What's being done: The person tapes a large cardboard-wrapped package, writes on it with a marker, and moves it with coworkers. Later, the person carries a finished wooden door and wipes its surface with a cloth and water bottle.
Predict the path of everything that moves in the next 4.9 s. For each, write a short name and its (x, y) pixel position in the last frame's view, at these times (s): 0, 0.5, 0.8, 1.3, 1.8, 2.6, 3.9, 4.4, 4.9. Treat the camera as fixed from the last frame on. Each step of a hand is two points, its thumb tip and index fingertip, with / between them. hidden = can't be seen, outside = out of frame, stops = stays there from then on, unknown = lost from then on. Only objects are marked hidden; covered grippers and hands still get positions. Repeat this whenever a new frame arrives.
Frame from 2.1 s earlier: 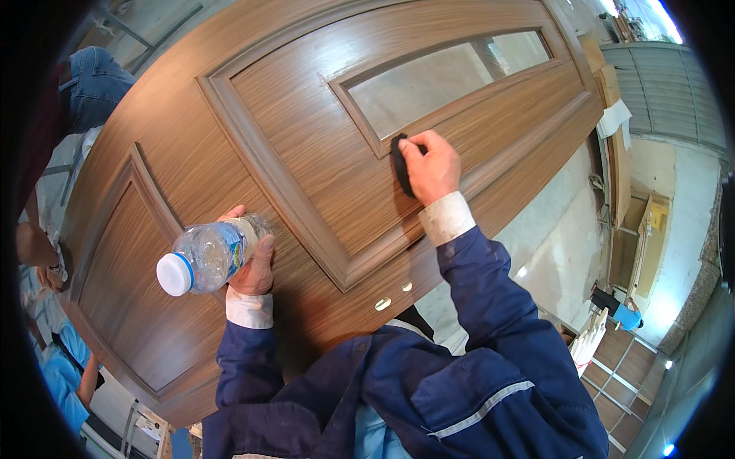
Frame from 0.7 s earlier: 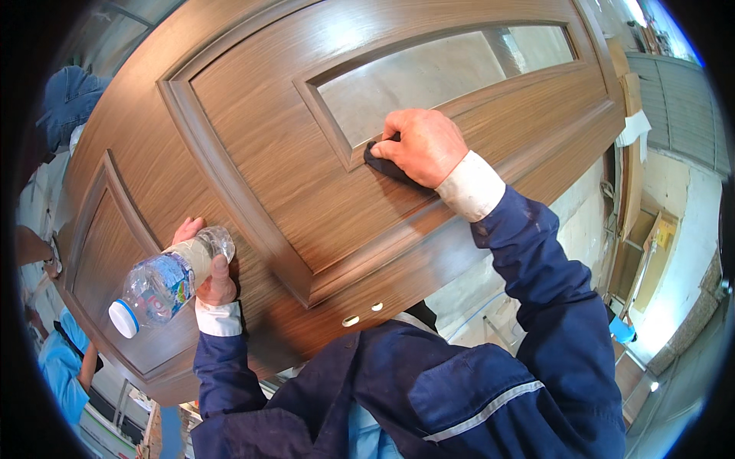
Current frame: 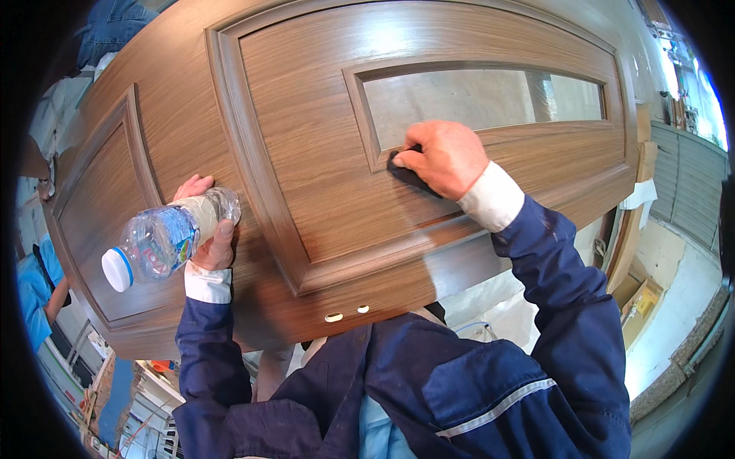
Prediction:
clear plastic water bottle with white cap: (170, 239) (180, 236) (182, 234) (180, 237) (179, 239) (176, 235) (175, 224) (183, 218) (191, 217)
black wiping cloth: (409, 174) (416, 177) (410, 173) (423, 173) (433, 172) (412, 172) (425, 176) (361, 149) (331, 107)
right hand: (406, 157)/(421, 153) (404, 160)/(420, 153) (402, 158)/(418, 153) (408, 156)/(423, 149) (412, 155)/(427, 152) (409, 161)/(417, 154) (407, 156)/(420, 152) (365, 130)/(377, 133) (329, 106)/(339, 96)

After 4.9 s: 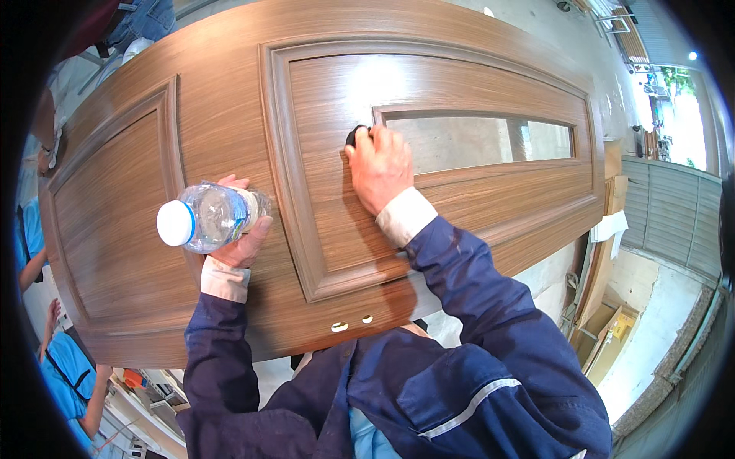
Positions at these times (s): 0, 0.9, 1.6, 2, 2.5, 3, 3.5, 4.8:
clear plastic water bottle with white cap: (216, 216) (209, 170) (202, 171) (178, 200) (168, 206) (263, 164) (255, 373) (168, 393)
black wiping cloth: (355, 138) (413, 204) (420, 196) (428, 180) (452, 191) (392, 276) outside (145, 371)
left hand: (271, 219)/(244, 185) (265, 204)/(244, 180) (257, 199)/(234, 177) (236, 206)/(211, 178) (227, 208)/(205, 180) (258, 222)/(244, 216) (263, 404)/(232, 395) (162, 396)/(162, 401)
right hand: (353, 136)/(363, 129) (405, 211)/(407, 206) (407, 182)/(412, 180) (416, 180)/(419, 186) (452, 196)/(452, 192) (391, 243)/(387, 251) (257, 437)/(227, 406) (144, 365)/(142, 355)

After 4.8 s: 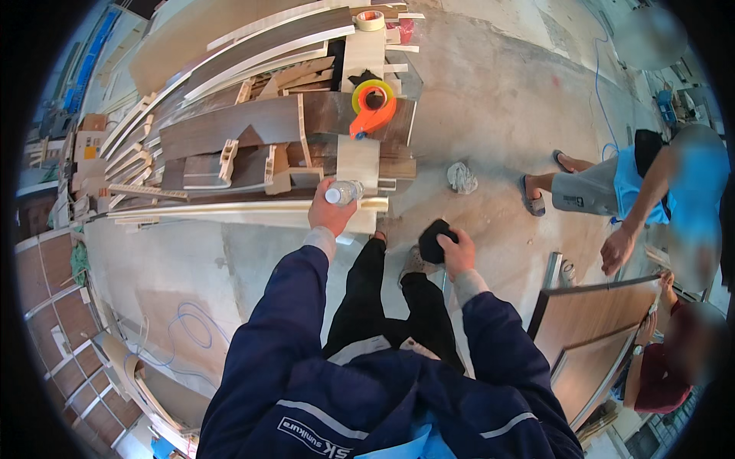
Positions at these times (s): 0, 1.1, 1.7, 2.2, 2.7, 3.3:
black wiping cloth: (435, 241) (345, 157) (345, 157) hidden hidden hidden
left hand: (356, 201)/(336, 181) (324, 247)/(315, 236) (460, 258)/(467, 229) (508, 339)/(545, 318) (458, 408)/(484, 424) (476, 422)/(491, 441)
right hand: (439, 236)/(445, 228) (423, 244)/(425, 244) (500, 320)/(534, 329) (441, 419)/(448, 434) (309, 342)/(298, 336) (296, 374)/(290, 364)

